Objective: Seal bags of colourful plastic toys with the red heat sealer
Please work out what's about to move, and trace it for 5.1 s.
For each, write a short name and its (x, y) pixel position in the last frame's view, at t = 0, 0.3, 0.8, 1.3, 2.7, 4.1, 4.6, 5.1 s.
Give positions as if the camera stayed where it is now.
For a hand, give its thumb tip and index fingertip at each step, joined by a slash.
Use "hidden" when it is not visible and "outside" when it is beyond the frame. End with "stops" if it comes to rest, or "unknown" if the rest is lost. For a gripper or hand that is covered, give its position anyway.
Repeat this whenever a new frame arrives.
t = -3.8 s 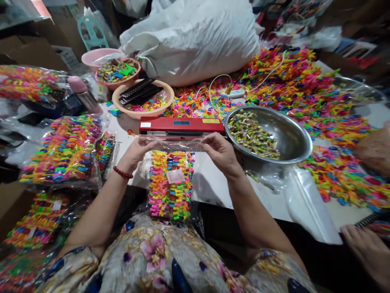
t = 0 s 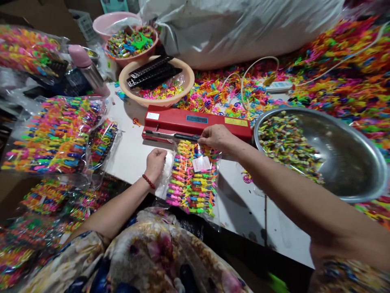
clear bag of colourful toys: (193, 178) (193, 178) (194, 178) (165, 208) (168, 222) (174, 236) outside hidden
left hand: (169, 150)/(166, 154) (183, 166)/(174, 168) (183, 178)/(172, 177) (133, 156)/(154, 163) (150, 174)/(149, 179) (139, 185)/(147, 188) unknown
right hand: (199, 141)/(202, 142) (199, 141)/(201, 143) (212, 159)/(218, 156) (177, 212)/(181, 191) (246, 185)/(242, 184) (237, 218)/(231, 206) unknown

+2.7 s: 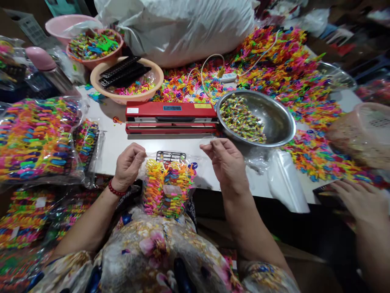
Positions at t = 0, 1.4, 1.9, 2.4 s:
clear bag of colourful toys: (167, 186) (174, 189) (251, 216) hidden
right hand: (215, 140)/(213, 143) (213, 161)/(209, 157) outside unknown

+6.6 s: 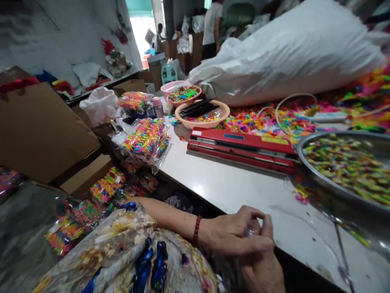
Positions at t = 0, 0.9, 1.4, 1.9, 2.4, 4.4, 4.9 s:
large clear bag of colourful toys: (142, 138) (150, 138) (148, 135) (175, 145) outside hidden hidden
clear plastic scrap: (244, 248) (186, 179) (203, 182) (197, 148) hidden hidden hidden
left hand: (277, 261)/(270, 223) (142, 131)/(144, 134) (140, 122)/(145, 125) (181, 132)/(182, 138) outside (146, 144)/(144, 143) (157, 138)/(153, 141)
right hand: (235, 237)/(264, 215) (183, 158)/(183, 159) (182, 150)/(187, 164) (190, 147)/(194, 129) outside unknown

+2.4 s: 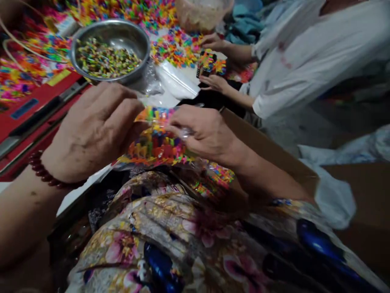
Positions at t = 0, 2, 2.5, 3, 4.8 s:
clear bag of colourful toys: hidden outside outside (150, 135) (208, 166)
left hand: (140, 125)/(139, 113) outside outside (139, 146)/(141, 148) (135, 174)/(134, 176)

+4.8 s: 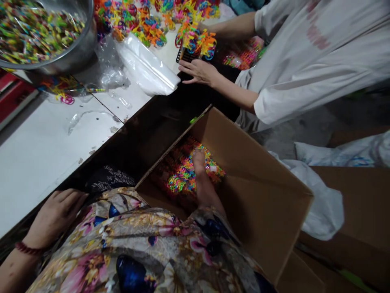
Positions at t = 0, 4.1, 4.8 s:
right hand: (196, 77)/(190, 82) outside unknown

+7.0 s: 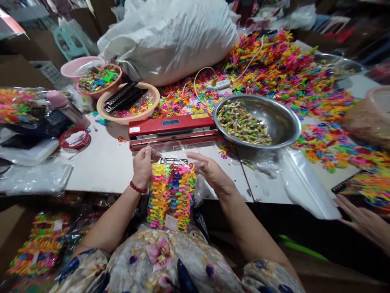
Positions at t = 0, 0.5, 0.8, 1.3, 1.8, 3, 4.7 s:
clear bag of colourful toys: (172, 194) (177, 195) (180, 178) (178, 169) (178, 169) (182, 170) (155, 199)
left hand: (152, 144)/(156, 154) (157, 146)/(158, 150) (159, 138)/(160, 142) (155, 140)/(154, 146) (155, 143)/(155, 145) (158, 145)/(153, 148) (148, 159)/(155, 161)
right hand: (193, 163)/(185, 156) (195, 153)/(196, 154) (194, 140)/(195, 141) (195, 137)/(195, 140) (194, 136)/(194, 138) (182, 139)/(184, 140) (174, 197)/(172, 186)

